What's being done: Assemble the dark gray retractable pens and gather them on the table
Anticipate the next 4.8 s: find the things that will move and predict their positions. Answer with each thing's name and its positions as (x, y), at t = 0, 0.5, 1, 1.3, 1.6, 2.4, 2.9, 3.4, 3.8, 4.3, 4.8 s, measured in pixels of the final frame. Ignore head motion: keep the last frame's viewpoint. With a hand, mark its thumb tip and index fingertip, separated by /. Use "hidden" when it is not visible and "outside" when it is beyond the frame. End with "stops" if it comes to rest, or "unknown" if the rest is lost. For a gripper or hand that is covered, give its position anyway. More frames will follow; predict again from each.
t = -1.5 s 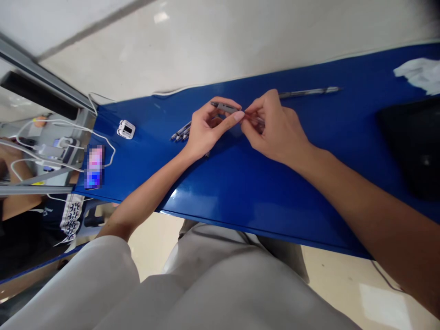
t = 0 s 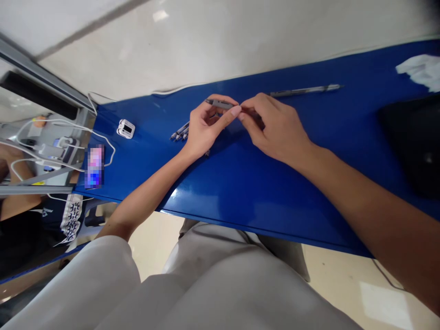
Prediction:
right hand: (241, 117)/(237, 110) (241, 116)/(238, 108) (240, 116)/(237, 106) (240, 117)/(237, 107) (239, 118)/(236, 107) (239, 118)/(237, 107) (241, 114)/(237, 113) (243, 112)/(237, 113) (243, 114)/(235, 113) (241, 115)/(235, 109) (242, 113)/(239, 120)

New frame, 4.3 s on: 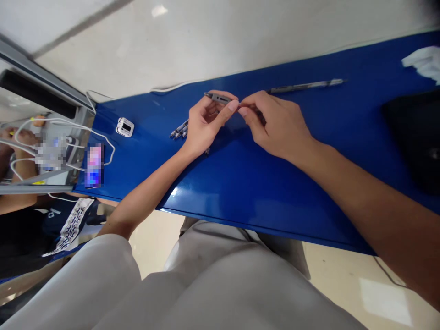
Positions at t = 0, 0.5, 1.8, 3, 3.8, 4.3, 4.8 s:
dark gray retractable pen: (239, 104) (239, 105) (309, 91) (301, 78) (243, 117) (235, 124) (227, 123)
left hand: (239, 102)/(235, 100) (238, 102)/(234, 101) (229, 92)/(239, 105) (236, 101)/(244, 102) (224, 132)/(227, 103) (221, 132)/(225, 105) (227, 127)/(230, 102)
right hand: (242, 111)/(236, 105) (242, 109)/(240, 116) (339, 37)/(324, 87) (318, 64)/(307, 79) (231, 125)/(229, 117) (228, 142)/(223, 127) (225, 151)/(216, 129)

